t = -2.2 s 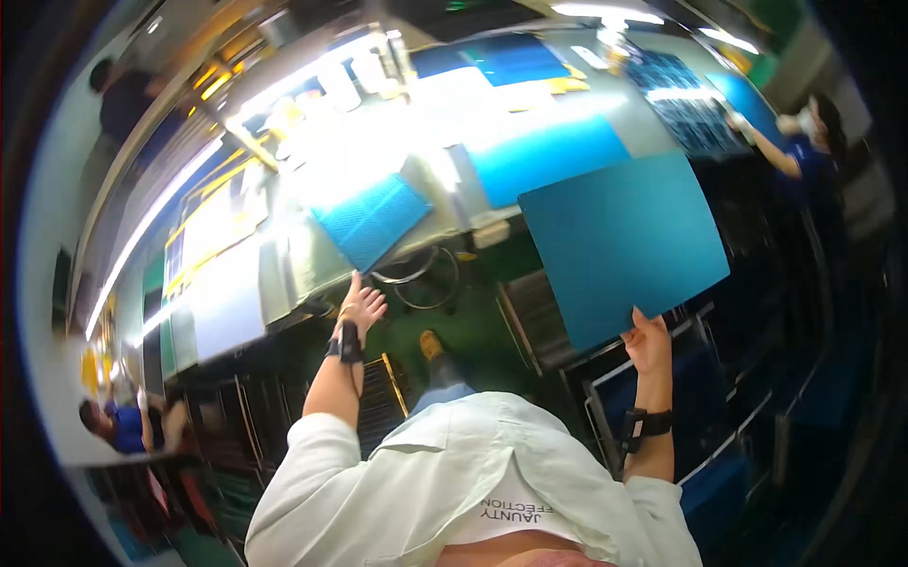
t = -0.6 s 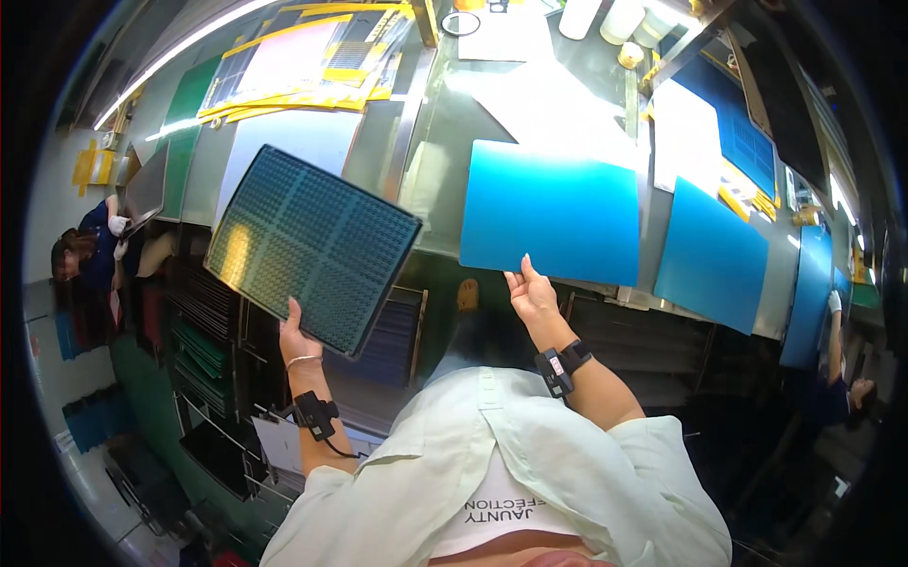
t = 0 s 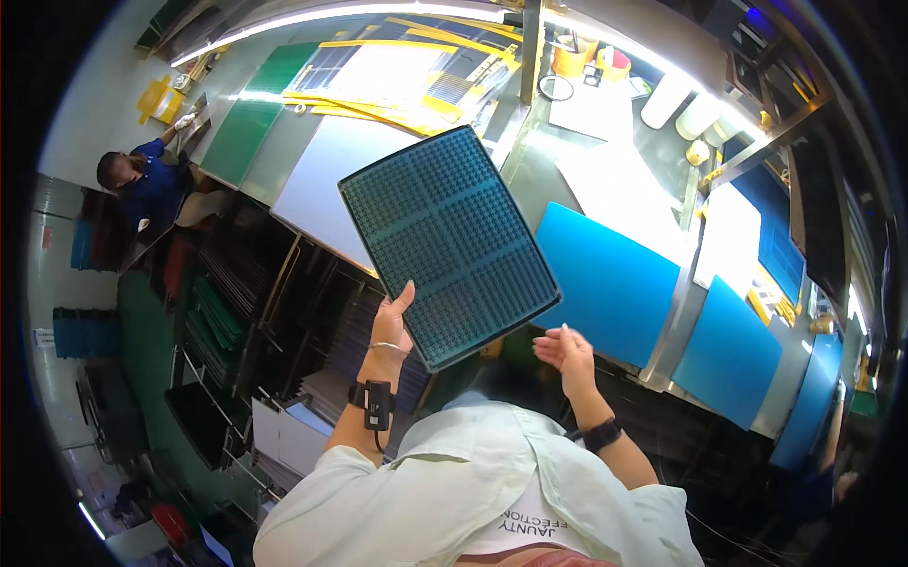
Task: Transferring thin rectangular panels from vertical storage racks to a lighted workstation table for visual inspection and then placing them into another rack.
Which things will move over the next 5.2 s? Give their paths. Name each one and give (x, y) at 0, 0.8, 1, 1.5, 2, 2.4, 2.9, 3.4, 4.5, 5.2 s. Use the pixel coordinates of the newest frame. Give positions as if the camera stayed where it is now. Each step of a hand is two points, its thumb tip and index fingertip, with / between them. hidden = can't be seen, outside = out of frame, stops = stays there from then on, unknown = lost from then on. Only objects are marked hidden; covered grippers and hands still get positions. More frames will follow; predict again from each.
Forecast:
blue rectangular panel: (448, 244) (510, 229) (514, 226) (555, 225) (671, 333) (672, 353) (722, 343) stops
transparent film with black grid pattern: (448, 244) (510, 229) (512, 226) (556, 226) (691, 345) (729, 382) (768, 496) (706, 462) (593, 284) (591, 288)
left hand: (409, 282)/(415, 269) (455, 242)/(476, 242) (451, 241)/(474, 243) (493, 227)/(518, 236) (617, 279)/(617, 307) (629, 326)/(630, 317) (701, 340)/(690, 332) (645, 394)/(634, 413) (525, 240)/(524, 238) (544, 220)/(537, 199)
right hand: (563, 327)/(548, 331) (476, 330)/(482, 299) (476, 327)/(480, 296) (512, 316)/(519, 296) (639, 366)/(640, 359) (742, 475)/(735, 467) (755, 545)/(764, 538) (752, 516)/(764, 503) (640, 361)/(645, 367) (641, 363)/(645, 371)

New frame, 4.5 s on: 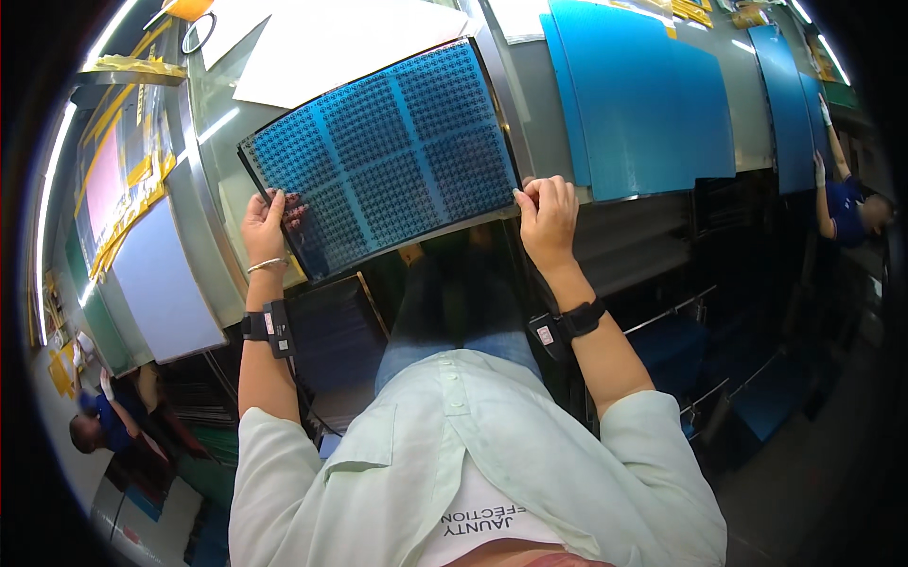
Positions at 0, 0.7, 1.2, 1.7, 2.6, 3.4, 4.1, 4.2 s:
blue rectangular panel: (390, 159) (390, 159) (390, 159) (390, 159) (385, 181) (366, 157) (359, 167) (359, 167)
blue rectangular panel: (631, 99) (631, 99) (631, 99) (631, 99) (631, 99) (613, 97) (673, 134) (660, 137)
transparent film with black grid pattern: (383, 159) (391, 161) (390, 162) (391, 161) (389, 178) hidden hidden hidden
left hand: (279, 192)/(280, 190) (283, 151)/(259, 142) (288, 151)/(275, 131) (294, 155)/(270, 133) (314, 270)/(329, 281) (363, 215)/(318, 180) (603, 160)/(628, 166) (607, 149)/(639, 163)
right hand: (519, 193)/(530, 196) (523, 194)/(536, 199) (511, 182)/(513, 151) (468, 92)/(473, 53) (518, 224)/(488, 199) (673, 156)/(677, 173) (687, 256)/(691, 237) (656, 256)/(655, 236)

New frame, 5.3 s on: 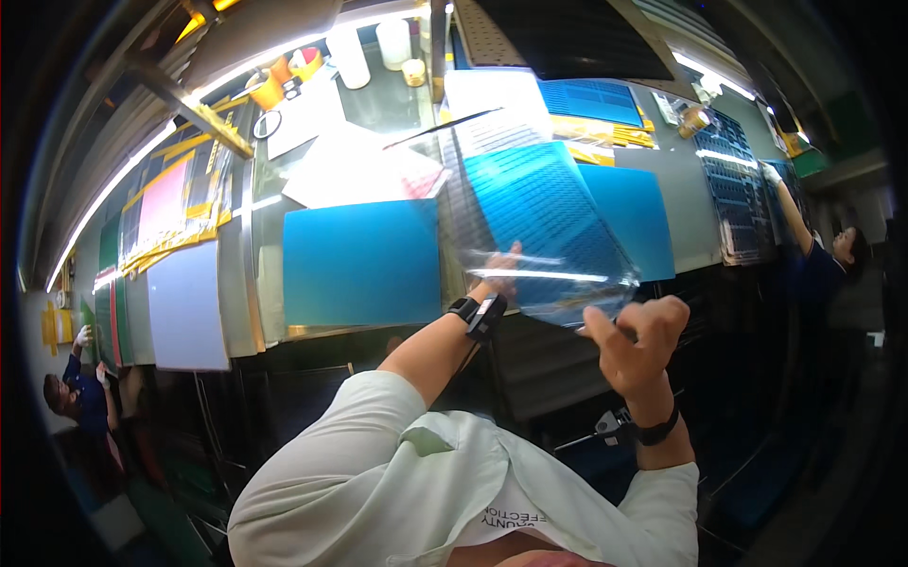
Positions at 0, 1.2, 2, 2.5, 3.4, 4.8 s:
blue rectangular panel: (363, 264) (363, 264) (363, 264) (363, 264) (360, 272) (523, 82)
blue rectangular panel: (539, 227) (559, 224) stops
transparent film with black grid pattern: (528, 227) (360, 268) (367, 267) (364, 266) (363, 273) (524, 83)
left hand: (528, 254)/(518, 253) (290, 259)/(294, 259) (302, 229)/(291, 210) (305, 229)/(297, 213) (304, 240)/(279, 218) (303, 199)/(341, 186)
right hand: (595, 317)/(599, 308) (450, 320)/(455, 325) (457, 320)/(460, 328) (453, 319)/(465, 312) (446, 349)/(459, 337) (579, 294)/(571, 289)

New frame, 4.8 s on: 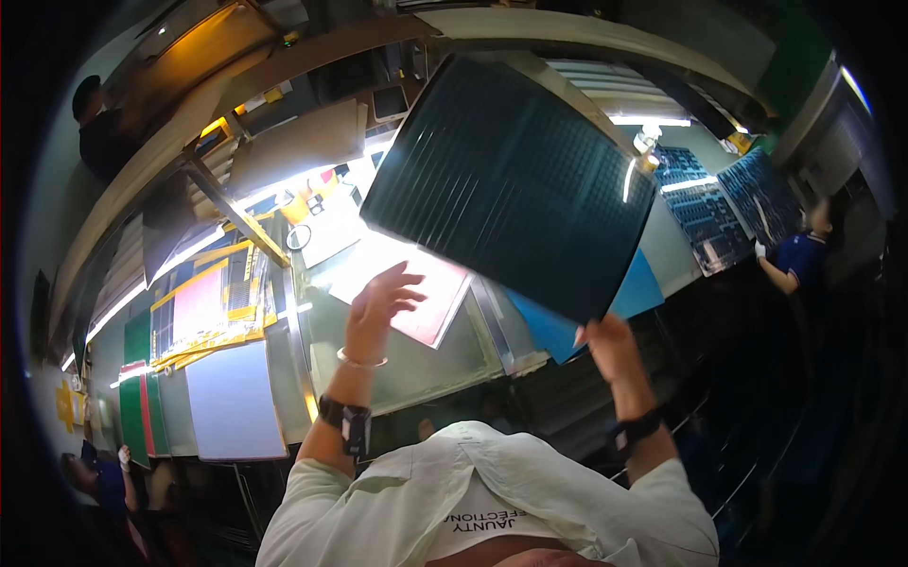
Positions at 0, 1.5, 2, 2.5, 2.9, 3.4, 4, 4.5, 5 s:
blue rectangular panel: (560, 323) (531, 306) (565, 286) (565, 300) (591, 319) (521, 325) (341, 408) (281, 454) (259, 447)
blue rectangular panel: (633, 288) (633, 288) (633, 288) (633, 288) (612, 312) hidden hidden hidden hidden
white printed paperwork: (497, 212) (497, 212) (497, 212) (497, 212) (497, 212) (497, 212) (495, 227) (430, 265) (403, 263)
left hand: (379, 287)/(404, 276) (495, 316)/(487, 331) (547, 238)/(532, 241) (552, 263)/(530, 238) (561, 273)/(543, 258) (480, 313)/(482, 316) (308, 453)/(312, 444) (260, 503)/(266, 496) (244, 490)/(247, 484)
right hand: (586, 324)/(579, 323) (586, 329)/(589, 337) (588, 316)/(590, 335) (606, 320)/(611, 334) (631, 337)/(634, 350) (581, 317)/(571, 316) (518, 235)/(532, 233) (460, 257)/(461, 245) (440, 266)/(445, 255)

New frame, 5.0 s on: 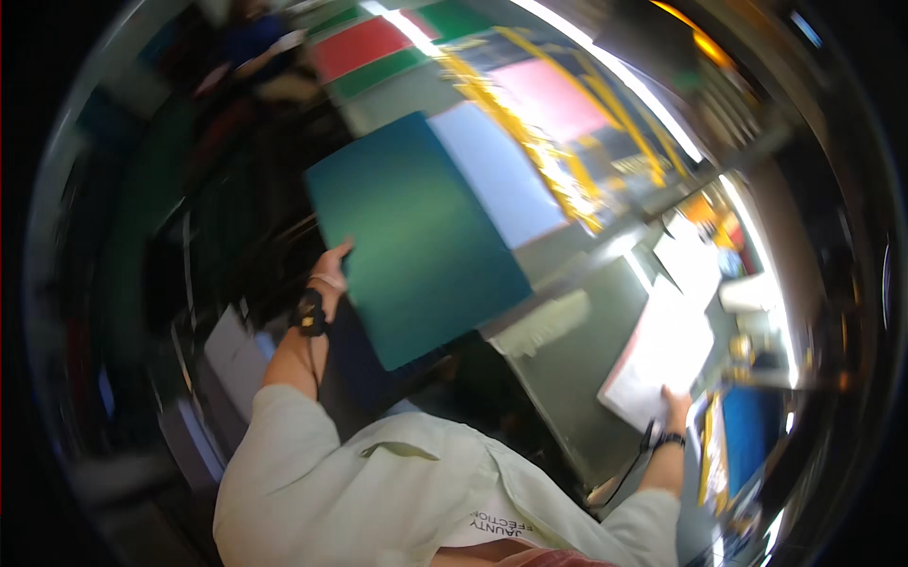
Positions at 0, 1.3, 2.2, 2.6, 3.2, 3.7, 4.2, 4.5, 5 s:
blue rectangular panel: (414, 238) (214, 468) (228, 413) (230, 447) outside outside outside outside outside
white printed paperwork: (664, 352) (250, 396) (255, 404) (248, 418) (227, 564) outside outside outside outside
pink sheets in plastic sleeve: (645, 361) (265, 386) hidden hidden hidden hidden hidden hidden hidden
left hand: (349, 237)/(357, 234) (242, 445)/(255, 442) (260, 406)/(258, 418) (249, 426)/(263, 422) (250, 543)/(259, 531) outside outside outside outside
right hand: (664, 387)/(672, 387) (308, 380)/(306, 367) (296, 386)/(303, 380) (283, 390)/(288, 381) (227, 505)/(227, 495) (254, 566)/(254, 559) (216, 557)/(218, 551) (199, 553)/(199, 548) (205, 565)/(208, 563)

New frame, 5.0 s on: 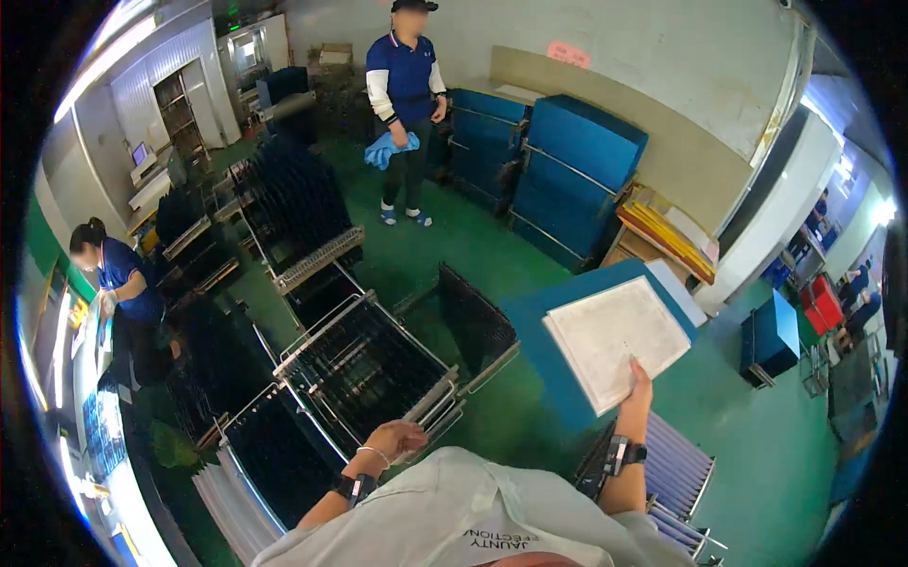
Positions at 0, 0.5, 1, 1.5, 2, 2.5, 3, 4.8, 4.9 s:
blue rectangular panel: (596, 340) (573, 290) (602, 272) (611, 260) (612, 259) (645, 241) (670, 221) hidden hidden
white printed paperwork: (617, 342) (589, 289) (619, 272) (626, 258) (627, 257) (659, 238) (678, 219) hidden hidden
dark rectangular panel: (475, 320) (475, 320) (475, 320) (475, 320) (475, 320) (475, 320) (475, 320) (455, 329) (454, 328)
left hand: (411, 427)/(418, 424) (398, 511)/(544, 478) (508, 424)/(626, 407) (561, 421)/(646, 422) (584, 406)/(663, 402) (575, 404)/(662, 391) (615, 359)/(682, 348) (579, 487)/(576, 489) (580, 487)/(577, 489)
right hand: (634, 363)/(630, 355) (628, 330)/(622, 325) (636, 324)/(631, 321) (637, 315)/(634, 308) (638, 309)/(633, 305) (687, 315)/(679, 314) (728, 416)/(719, 405) (459, 342)/(466, 342) (459, 341)/(466, 341)

